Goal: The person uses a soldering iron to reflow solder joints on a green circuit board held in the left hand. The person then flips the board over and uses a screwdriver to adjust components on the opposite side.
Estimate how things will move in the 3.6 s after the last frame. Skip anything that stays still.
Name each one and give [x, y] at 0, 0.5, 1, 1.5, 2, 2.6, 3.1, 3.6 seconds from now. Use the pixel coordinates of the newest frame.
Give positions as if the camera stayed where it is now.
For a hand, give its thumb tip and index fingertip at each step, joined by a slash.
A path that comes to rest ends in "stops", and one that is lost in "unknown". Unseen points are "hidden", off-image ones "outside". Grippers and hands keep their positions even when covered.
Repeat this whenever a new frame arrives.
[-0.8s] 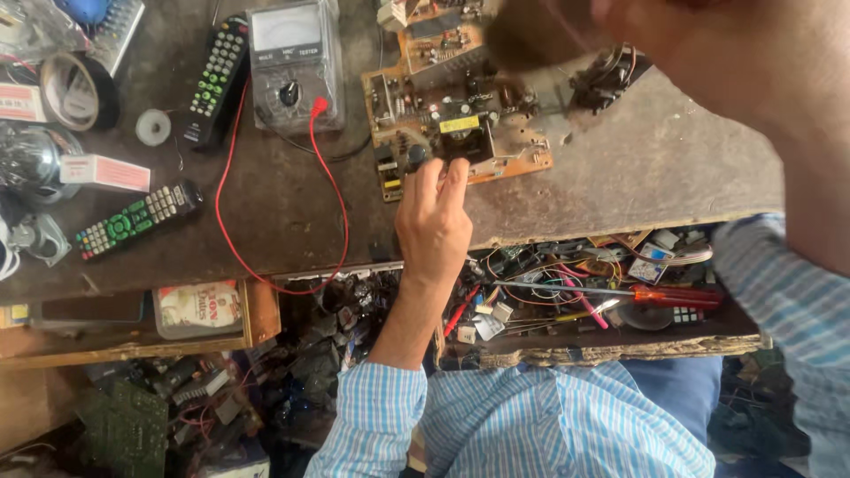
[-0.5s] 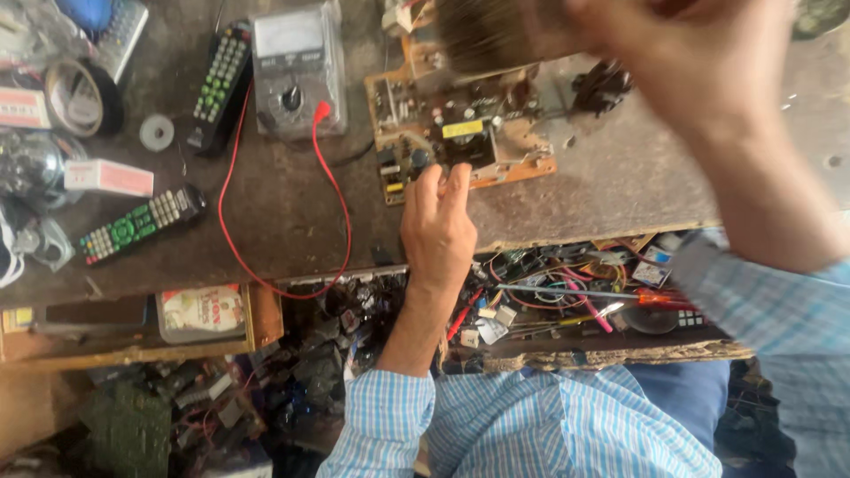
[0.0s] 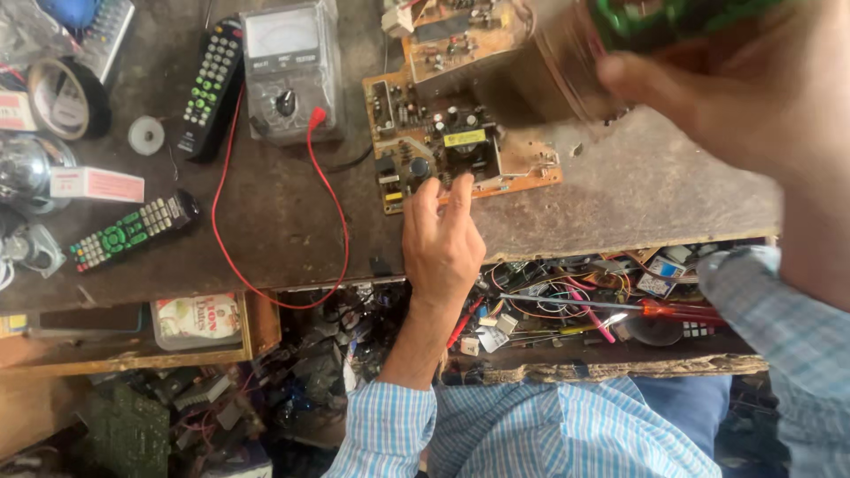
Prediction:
wide paintbrush with green handle: [587, 60] [576, 27] [469, 68] [367, 36] [483, 67] [678, 52] [653, 230] [712, 304]
left hand: [459, 204]/[466, 176] [459, 203]/[466, 173] [457, 205]/[458, 177] [450, 202]/[447, 171] [447, 207]/[444, 181] [449, 206]/[433, 187] [438, 203]/[432, 201] [450, 234]/[436, 243]
right hand: [578, 53]/[585, 3] [594, 81]/[594, 50] [518, 92]/[509, 59] [353, 59]/[353, 31] [529, 98]/[527, 69] [677, 100]/[721, 56] [705, 159]/[717, 147] [768, 290]/[777, 278]

